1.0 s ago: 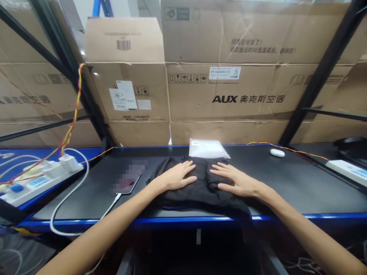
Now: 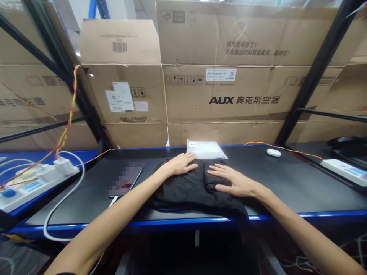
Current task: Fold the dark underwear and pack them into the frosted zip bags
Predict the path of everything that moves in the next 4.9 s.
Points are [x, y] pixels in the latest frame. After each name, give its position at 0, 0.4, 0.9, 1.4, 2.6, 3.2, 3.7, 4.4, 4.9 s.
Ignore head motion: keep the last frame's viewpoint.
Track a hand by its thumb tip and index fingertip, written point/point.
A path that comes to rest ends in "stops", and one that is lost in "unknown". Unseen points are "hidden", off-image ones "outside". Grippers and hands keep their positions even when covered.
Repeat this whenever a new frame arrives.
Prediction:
black underwear: [217, 176] [217, 177] [217, 176] [215, 174] [197, 173] [195, 164] [196, 160] stops
frosted zip bag: [205, 150] [194, 157] [190, 157] [189, 157] [192, 156] [192, 156] [194, 157] [196, 159] [195, 161]
left hand: [197, 167]/[197, 157] [192, 177]/[194, 169] [186, 166]/[185, 169] [185, 167]/[183, 170] [183, 168]/[188, 162] [182, 168]/[184, 168] [183, 170]/[185, 170] [182, 170]/[188, 169] [179, 167]/[186, 163]
right hand: [217, 189]/[208, 173] [219, 192]/[208, 174] [221, 190]/[207, 175] [221, 184]/[208, 174] [204, 182]/[190, 171] [191, 166]/[189, 161] [193, 167]/[189, 166] [195, 165]/[190, 166] [215, 168]/[209, 163]

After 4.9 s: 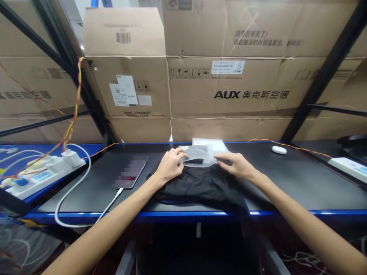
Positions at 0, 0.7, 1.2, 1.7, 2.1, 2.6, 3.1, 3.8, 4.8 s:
black underwear: [198, 157] [195, 154] [201, 154] [200, 154] [200, 153] [178, 146] [175, 145] stops
frosted zip bag: [198, 156] [193, 154] [201, 155] [201, 155] [200, 154] [176, 147] stops
black underwear: [197, 184] [197, 184] [197, 184] [197, 184] [197, 184] [197, 184] [197, 184] [197, 184] [201, 177]
left hand: [182, 162]/[189, 158] [211, 166]/[210, 162] [198, 164]/[196, 166] [177, 159]/[179, 159] [192, 160]/[199, 156] [180, 153]/[179, 151] [193, 167]/[194, 156] [191, 159]/[192, 155] [186, 156]/[188, 155]
right hand: [218, 163]/[212, 159] [216, 164]/[210, 163] [221, 165]/[215, 165] [224, 162]/[220, 162] [218, 161]/[213, 159] [209, 175]/[204, 165] [211, 174]/[206, 163] [213, 165]/[208, 161] [224, 157]/[220, 155]

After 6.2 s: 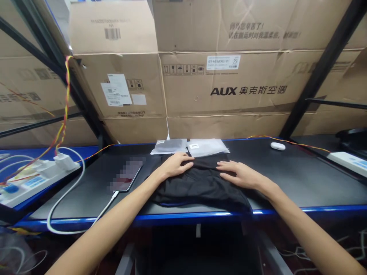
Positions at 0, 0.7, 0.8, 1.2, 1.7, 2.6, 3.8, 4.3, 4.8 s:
black underwear: [197, 181] [196, 179] [196, 176] [196, 168] [195, 168] [196, 167] [201, 170] [221, 166] [223, 173]
left hand: [193, 164]/[196, 160] [164, 198]/[168, 190] [167, 187]/[167, 187] [173, 162]/[172, 164] [164, 164]/[153, 166] [184, 156]/[186, 152] [186, 173]/[179, 176] [217, 167]/[217, 158] [225, 186]/[224, 171]
right hand: [222, 176]/[215, 169] [231, 204]/[223, 196] [232, 193]/[226, 191] [226, 166]/[226, 166] [223, 161]/[225, 164] [208, 176]/[203, 166] [220, 178]/[218, 166] [244, 175]/[238, 167] [242, 174]/[237, 166]

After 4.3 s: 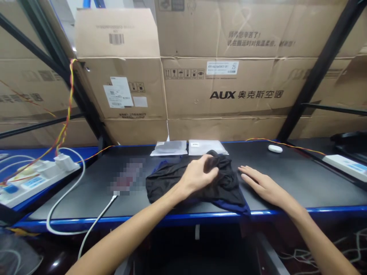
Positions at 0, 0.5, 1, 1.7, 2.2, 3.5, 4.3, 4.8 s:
black underwear: [219, 168] [221, 174] [216, 175] [216, 175] [216, 175] [199, 167] [195, 162] [198, 166]
frosted zip bag: [208, 147] [208, 147] [208, 147] [207, 148] [204, 153] [194, 152] [192, 149] [194, 153]
left hand: [216, 169]/[215, 160] [223, 187]/[223, 172] [186, 179]/[188, 169] [198, 163]/[197, 156] [195, 171]/[200, 166] [187, 163]/[188, 167] [182, 163]/[186, 165] [185, 168]/[189, 173]
right hand: [242, 177]/[236, 169] [240, 176]/[235, 168] [216, 186]/[207, 169] [218, 187]/[208, 169] [222, 184]/[208, 171] [203, 171]/[194, 167] [198, 164]/[190, 159] [203, 169]/[191, 164]

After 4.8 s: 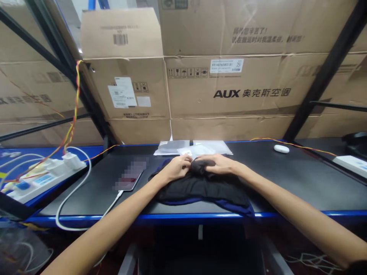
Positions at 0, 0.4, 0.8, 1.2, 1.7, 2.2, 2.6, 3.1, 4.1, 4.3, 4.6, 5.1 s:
black underwear: [201, 165] [201, 159] [203, 162] [203, 156] [206, 155] [206, 154] [206, 156] [205, 156] [199, 155] [199, 154] [196, 154] [200, 154]
frosted zip bag: [198, 152] [200, 153] [201, 153] [202, 153] [204, 153] [204, 153] [206, 155] [206, 157] [201, 156] [200, 156] [197, 155] [201, 157]
left hand: [188, 167]/[192, 172] [191, 166]/[195, 168] [190, 165]/[194, 167] [191, 167]/[196, 169] [191, 167]/[195, 169] [189, 167]/[193, 169] [189, 166]/[193, 169] [187, 164]/[192, 166] [208, 170]/[214, 164] [206, 167]/[209, 167] [214, 168]/[212, 168] [205, 167]/[204, 168]
right hand: [207, 169]/[194, 163] [201, 159]/[199, 157] [204, 172]/[199, 161] [200, 158]/[195, 151] [201, 163]/[196, 160] [200, 161]/[195, 154] [198, 170]/[194, 164] [214, 171]/[206, 166] [223, 165]/[218, 163] [224, 165]/[218, 165] [222, 166]/[217, 165] [226, 166]/[221, 167]

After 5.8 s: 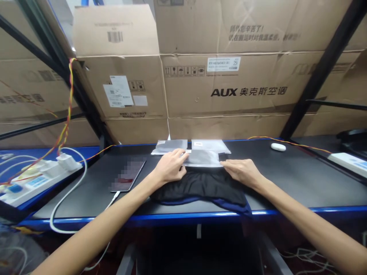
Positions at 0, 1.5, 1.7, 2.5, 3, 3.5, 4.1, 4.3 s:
black underwear: [200, 157] [172, 142] stops
frosted zip bag: [201, 158] [172, 143] stops
left hand: [184, 166]/[189, 159] [193, 180]/[197, 165] [193, 179]/[196, 165] [188, 156]/[193, 154] [192, 156]/[193, 156] [184, 171]/[188, 171] [169, 205]/[171, 190] [170, 192]/[171, 188]
right hand: [226, 166]/[220, 165] [213, 180]/[207, 168] [213, 182]/[207, 168] [217, 156]/[214, 155] [222, 155]/[218, 155] [223, 173]/[217, 171] [231, 203]/[222, 192] [232, 191]/[225, 189]

